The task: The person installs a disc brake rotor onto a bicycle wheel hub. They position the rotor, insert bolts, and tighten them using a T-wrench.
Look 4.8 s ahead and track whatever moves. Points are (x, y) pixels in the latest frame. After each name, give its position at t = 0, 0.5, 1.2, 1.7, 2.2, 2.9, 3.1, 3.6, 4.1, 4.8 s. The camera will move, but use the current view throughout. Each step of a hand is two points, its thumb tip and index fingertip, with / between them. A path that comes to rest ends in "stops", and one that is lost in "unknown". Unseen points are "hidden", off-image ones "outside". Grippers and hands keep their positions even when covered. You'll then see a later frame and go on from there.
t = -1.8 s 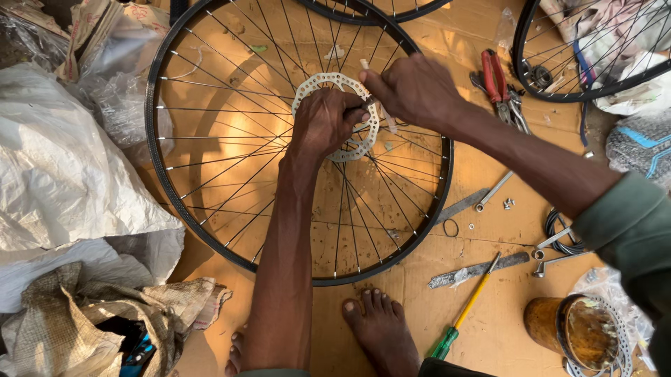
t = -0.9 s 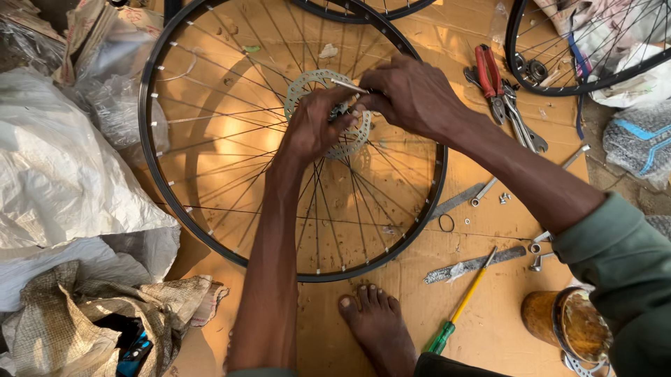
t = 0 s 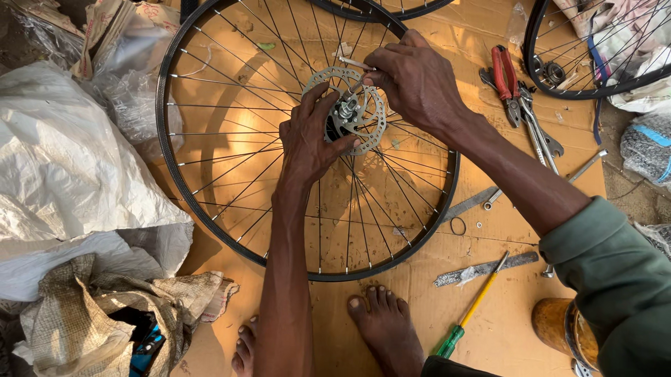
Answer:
left hand: (369, 147)/(338, 90) (366, 151)/(340, 93) (357, 95)/(351, 75) (357, 89)/(353, 87) (355, 82)/(354, 81) (354, 81)/(351, 79) (359, 88)/(353, 84) (357, 92)/(350, 90) (355, 90)/(350, 88) (352, 89)/(348, 87)
right hand: (363, 81)/(371, 65) (377, 73)/(359, 74) (354, 72)/(367, 40) (361, 69)/(378, 103) (363, 63)/(388, 95) (359, 87)/(362, 57) (354, 66)/(393, 95) (356, 65)/(392, 91) (352, 61)/(386, 96) (363, 84)/(386, 68)

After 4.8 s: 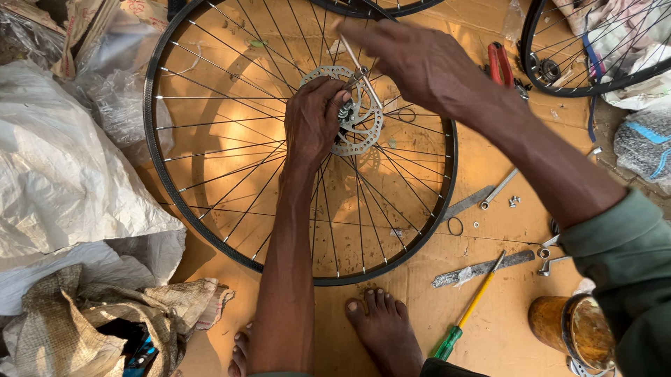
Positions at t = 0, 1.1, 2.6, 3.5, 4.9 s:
silver T-wrench: (361, 73) (363, 79) (365, 96) (374, 102) (365, 96)
left hand: (349, 90)/(344, 87) (351, 88)/(347, 83) (359, 138)/(339, 117) (356, 124)/(345, 119) (362, 108)/(363, 103)
right hand: (360, 85)/(383, 67) (363, 62)/(367, 37) (373, 96)/(376, 85) (394, 116)/(366, 86) (361, 101)/(374, 91)

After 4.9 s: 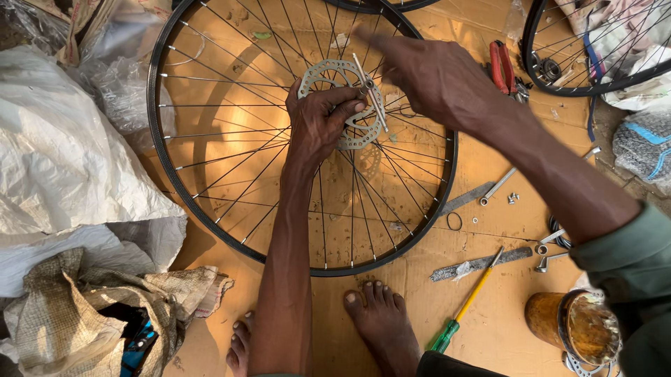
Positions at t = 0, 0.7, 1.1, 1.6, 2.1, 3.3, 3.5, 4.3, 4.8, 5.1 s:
silver T-wrench: (368, 87) (357, 95) (369, 96) (368, 88) (371, 99) (368, 97) (364, 92) (364, 95) (356, 100) (354, 109)
left hand: (365, 99)/(366, 95) (363, 103)/(365, 94) (362, 101)/(364, 100) (360, 103)/(366, 94) (355, 102)/(363, 95) (362, 111)/(363, 105) (360, 109)/(365, 98) (362, 110)/(362, 101) (365, 110)/(364, 93) (374, 126)/(344, 71)
right hand: (364, 91)/(377, 82) (357, 101)/(399, 100) (370, 106)/(362, 73) (375, 109)/(364, 69) (371, 110)/(363, 78) (357, 81)/(382, 114) (355, 76)/(377, 84) (352, 70)/(386, 114) (365, 106)/(391, 92) (364, 112)/(368, 96)

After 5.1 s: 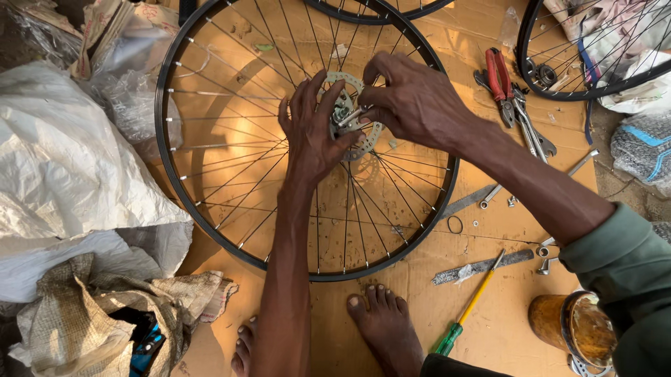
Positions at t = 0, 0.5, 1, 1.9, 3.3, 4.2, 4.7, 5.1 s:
silver T-wrench: (353, 116) (386, 74) (375, 96) (371, 95) (372, 85) (375, 88) (369, 90) (375, 83)
left hand: (373, 132)/(343, 80) (373, 143)/(347, 102) (363, 146)/(353, 108) (366, 146)/(354, 110) (377, 98)/(369, 92) (372, 101)/(367, 97) (372, 98)/(362, 93) (369, 103)/(361, 102)
right hand: (363, 120)/(367, 104) (388, 76)/(391, 68) (380, 98)/(382, 85) (377, 92)/(368, 86) (370, 89)/(382, 68) (370, 74)/(404, 86) (380, 92)/(381, 57) (381, 75)/(408, 91)

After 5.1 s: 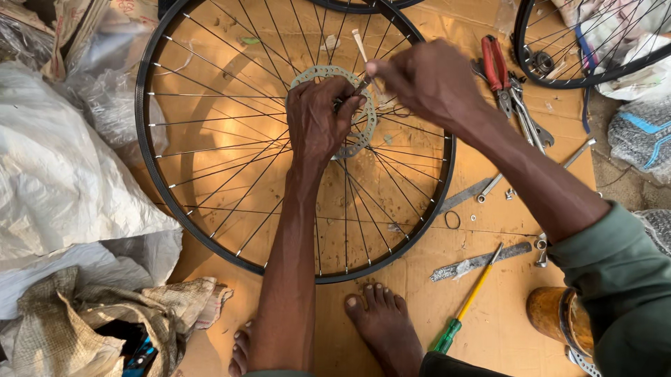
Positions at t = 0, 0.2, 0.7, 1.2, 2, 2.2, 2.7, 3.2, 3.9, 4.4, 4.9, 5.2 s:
silver T-wrench: (367, 78) (369, 77) (358, 90) (363, 79) (365, 84) (360, 82) (360, 83) (359, 87) (367, 89) (354, 84) (355, 92) (353, 80)
left hand: (362, 99)/(353, 98) (357, 95)/(357, 91) (363, 95)/(361, 85) (357, 98)/(355, 86) (355, 102)/(351, 95) (353, 102)/(351, 92) (356, 100)/(354, 93) (355, 101)/(350, 93) (360, 101)/(346, 94) (355, 99)/(350, 93) (354, 129)/(344, 95) (355, 127)/(343, 89)
right hand: (373, 70)/(402, 86) (373, 76)/(383, 62) (356, 93)/(387, 78) (361, 95)/(396, 85) (380, 68)/(393, 55) (363, 92)/(398, 92) (360, 95)/(401, 91) (367, 86)/(392, 80) (359, 60)/(387, 96) (347, 89)/(386, 88) (355, 90)/(381, 98) (355, 85)/(376, 103)

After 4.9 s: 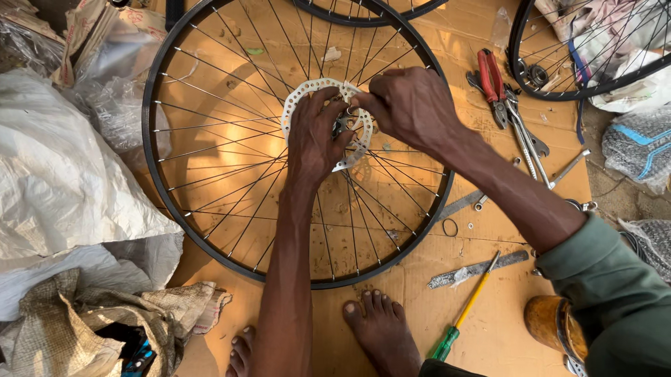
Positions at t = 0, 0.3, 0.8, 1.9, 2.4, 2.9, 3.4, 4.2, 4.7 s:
silver T-wrench: (355, 101) (353, 89) (352, 86) (363, 107) (359, 78) (336, 73) (336, 80) (342, 94) (337, 95)
left hand: (354, 136)/(344, 103) (355, 135)/(344, 98) (347, 127)/(340, 96) (352, 104)/(357, 96) (348, 106)/(340, 90) (335, 103)/(330, 95) (342, 97)/(335, 95) (338, 108)/(341, 96) (339, 103)/(331, 95)
right hand: (355, 98)/(380, 106) (355, 94)/(375, 111) (356, 90)/(366, 84) (379, 92)/(344, 55) (359, 74)/(397, 103) (333, 89)/(356, 111) (368, 87)/(322, 65) (338, 85)/(379, 93) (338, 106)/(369, 82)

